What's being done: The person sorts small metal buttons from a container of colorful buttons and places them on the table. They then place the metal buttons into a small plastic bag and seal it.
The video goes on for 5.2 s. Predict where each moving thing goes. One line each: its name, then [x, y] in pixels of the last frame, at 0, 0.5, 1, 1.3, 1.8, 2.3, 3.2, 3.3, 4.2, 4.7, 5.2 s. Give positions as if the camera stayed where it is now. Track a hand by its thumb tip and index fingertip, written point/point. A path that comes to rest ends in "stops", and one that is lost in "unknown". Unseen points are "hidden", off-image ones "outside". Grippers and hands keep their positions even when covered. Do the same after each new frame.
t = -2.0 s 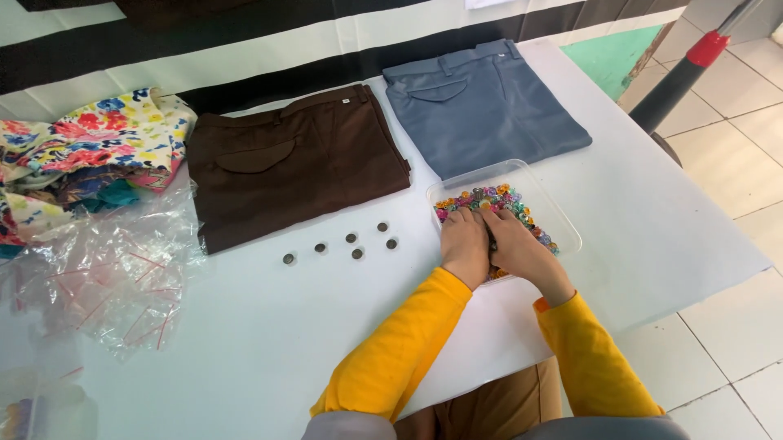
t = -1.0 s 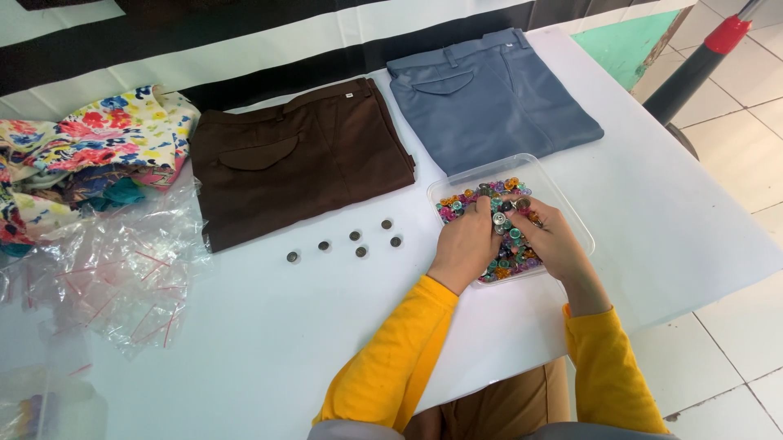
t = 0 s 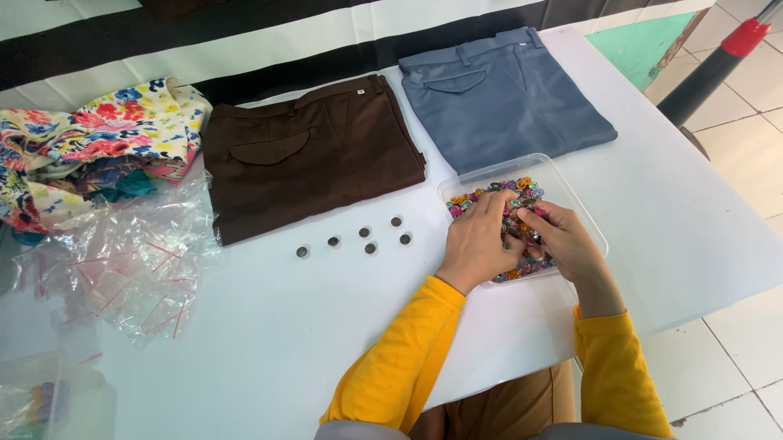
dark metal button: hidden hidden hidden [498, 207] [498, 205] [491, 201] [307, 272] stops
dark metal button: hidden hidden hidden hidden hidden [516, 207] [342, 263] stops
left hand: [509, 241]/[514, 197] [522, 219]/[526, 208] [505, 214]/[506, 197] [501, 216]/[505, 198] [500, 213]/[503, 194] [495, 206]/[496, 188] [315, 275]/[306, 268] [315, 275]/[307, 266] [309, 279]/[302, 268] [312, 283]/[299, 265] [350, 304]/[346, 297]
right hand: [522, 213]/[515, 219] [516, 227]/[510, 229] [534, 219]/[517, 192] [530, 208]/[513, 189] [508, 222]/[509, 213] [510, 213]/[506, 205] [340, 267]/[338, 264] [339, 266]/[336, 265] [341, 264]/[338, 264] [341, 266]/[341, 260] [363, 313]/[363, 305]

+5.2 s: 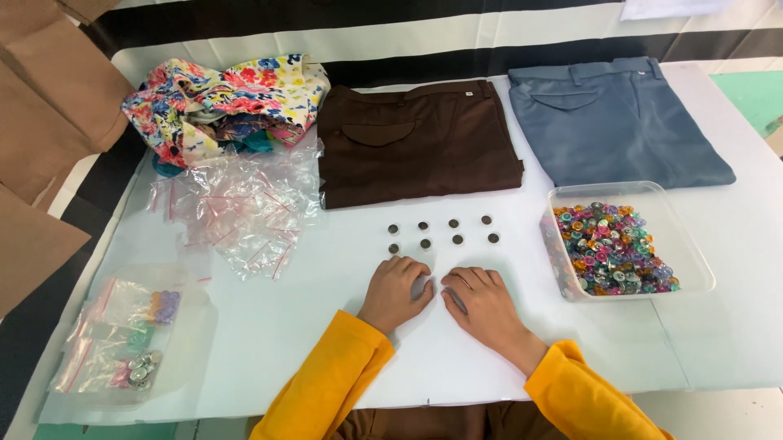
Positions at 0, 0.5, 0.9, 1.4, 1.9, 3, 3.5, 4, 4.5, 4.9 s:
left hand: [431, 282]/[427, 275] [564, 291]/[571, 272] [589, 264]/[590, 231] [577, 251]/[578, 234] [594, 252]/[606, 213] [609, 247]/[598, 243] [623, 245]/[602, 250] [614, 232]/[603, 235] [624, 229]/[614, 236] [634, 241]/[631, 207]
right hand: [444, 291]/[445, 285] [581, 273]/[580, 250] [594, 285]/[589, 237] [594, 268]/[583, 233] [612, 246]/[614, 220] [625, 237]/[609, 219] [621, 242]/[610, 204] [624, 243]/[607, 209] [627, 228]/[610, 213] [645, 226]/[630, 218]

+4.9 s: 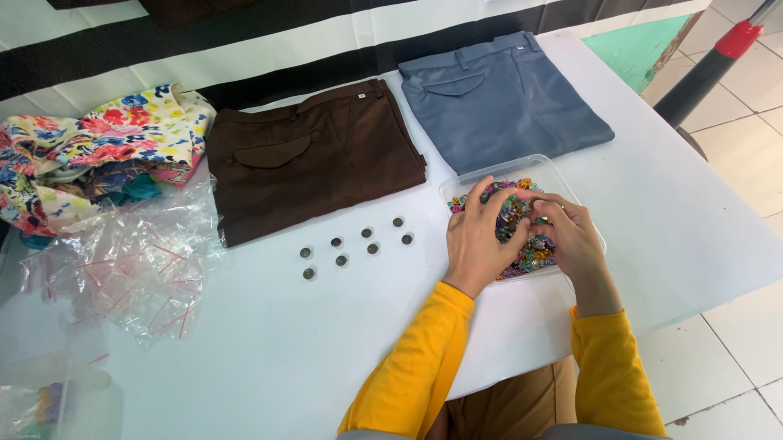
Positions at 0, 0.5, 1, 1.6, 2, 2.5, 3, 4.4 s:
dark metal button: hidden hidden hidden [472, 208] [374, 249] [272, 291] stops
dark metal button: hidden hidden hidden [508, 203] [368, 274] [273, 262] stops
left hand: [524, 222]/[516, 190] [521, 221]/[522, 205] [521, 223]/[519, 207] [475, 210]/[478, 195] [332, 279]/[338, 272] [275, 294]/[272, 289] [272, 289]/[274, 283] [269, 291]/[268, 283]
right hand: [535, 203]/[523, 198] [525, 210]/[513, 222] [527, 212]/[515, 197] [510, 204]/[508, 197] [363, 278]/[352, 277] [277, 261]/[270, 260] [273, 263]/[266, 260] [269, 265]/[268, 259]

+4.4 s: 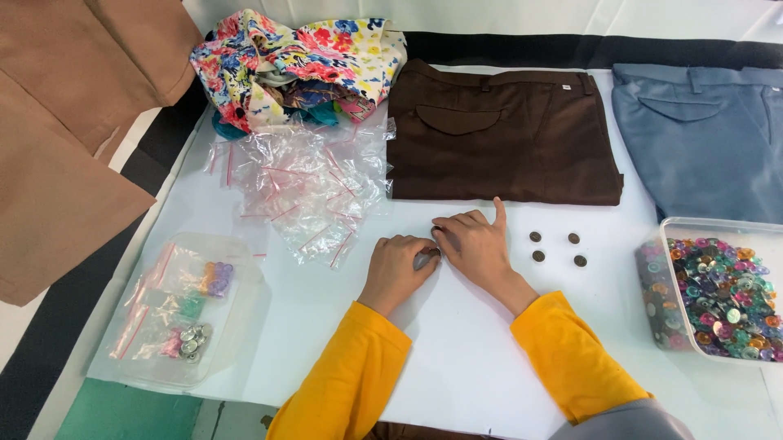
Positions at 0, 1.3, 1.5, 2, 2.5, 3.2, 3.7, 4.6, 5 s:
small clear zip bag: hidden [315, 253] [316, 259] [374, 308] [469, 262] [464, 244] [464, 248] [480, 239] [454, 254]
left hand: [436, 257]/[433, 248] [320, 273]/[317, 249] [324, 272]/[323, 258] [375, 311]/[371, 304] [457, 262]/[458, 253] [478, 262]/[471, 217] [470, 264]/[473, 225] [439, 249]/[430, 202] [468, 270]/[471, 228]
right hand: [439, 231]/[438, 225] [333, 265]/[324, 238] [332, 264]/[325, 247] [384, 301]/[376, 296] [498, 268]/[494, 259] [485, 255]/[486, 242] [471, 260]/[473, 250] [511, 242]/[495, 242] [464, 265]/[457, 257]

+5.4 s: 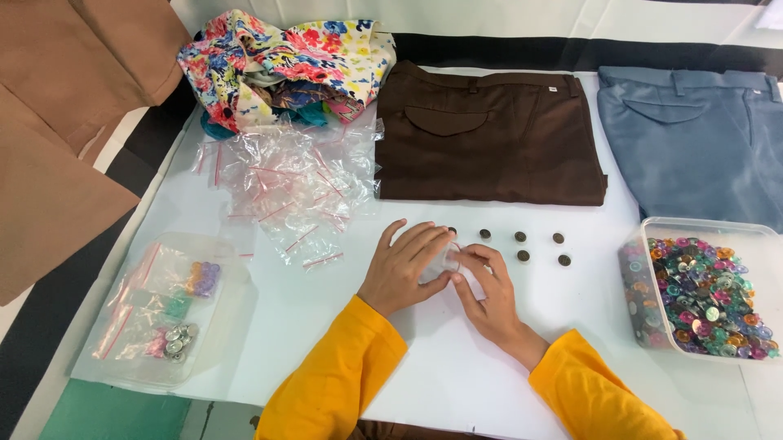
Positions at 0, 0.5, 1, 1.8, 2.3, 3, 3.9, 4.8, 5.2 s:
small clear zip bag: [440, 263] [385, 220] [399, 225] [446, 276] [410, 236] [403, 237] [433, 288] [436, 292] [450, 294]
dark metal button: [486, 255] [486, 255] [486, 255] [486, 255] [486, 255] [486, 255] [453, 273] [446, 276] [452, 296]
dark metal button: [421, 231] [420, 231] [433, 239] [459, 255] hidden hidden hidden hidden hidden
left hand: [452, 271]/[454, 235] [400, 224]/[379, 189] [416, 235]/[399, 197] [466, 289]/[461, 243] [415, 228]/[406, 202] [388, 218]/[401, 200] [443, 282]/[470, 287] [439, 253]/[471, 300] [439, 246]/[475, 297]
right hand: [456, 272]/[449, 255] [417, 255]/[405, 229] [423, 295]/[410, 290] [469, 271]/[465, 265] [457, 265]/[447, 241] [453, 269]/[437, 254] [458, 280]/[454, 271] [463, 278]/[443, 263] [453, 281]/[449, 262]

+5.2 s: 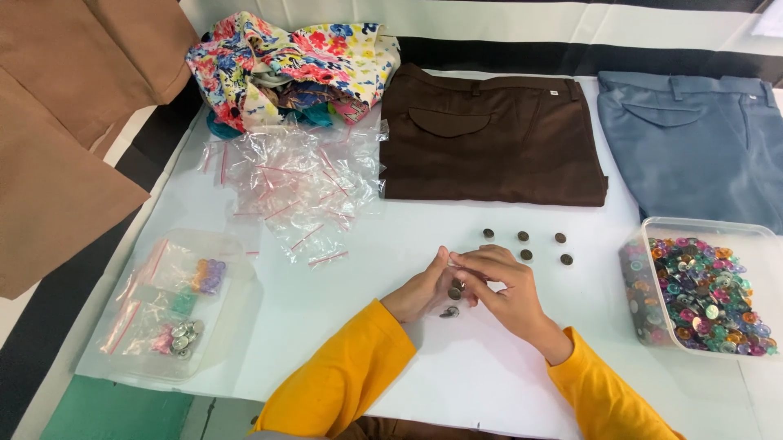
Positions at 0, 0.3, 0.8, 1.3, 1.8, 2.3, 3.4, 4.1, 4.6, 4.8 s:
small clear zip bag: [454, 290] [463, 287] [473, 238] [462, 238] [475, 251] [488, 277] [455, 228] [486, 258] [492, 278] [491, 279]
dark metal button: [526, 254] [526, 254] [526, 254] [526, 254] [526, 254] [526, 254] [526, 254] [536, 241] hidden hidden
left hand: [443, 242]/[478, 293] [446, 240]/[498, 277] [446, 201]/[491, 214] [434, 205]/[477, 208] [454, 215]/[495, 227] [482, 245]/[509, 271] [425, 201]/[459, 190] [473, 229]/[506, 227] [488, 244]/[514, 253] [486, 247]/[509, 256]
right hand: [457, 277]/[453, 259] [474, 270]/[466, 248] [540, 223]/[522, 197] [486, 266]/[476, 258] [510, 256]/[501, 246] [512, 262]/[502, 249] [538, 244]/[534, 219] [519, 247]/[510, 240] [517, 255]/[511, 250] [513, 259]/[505, 255]

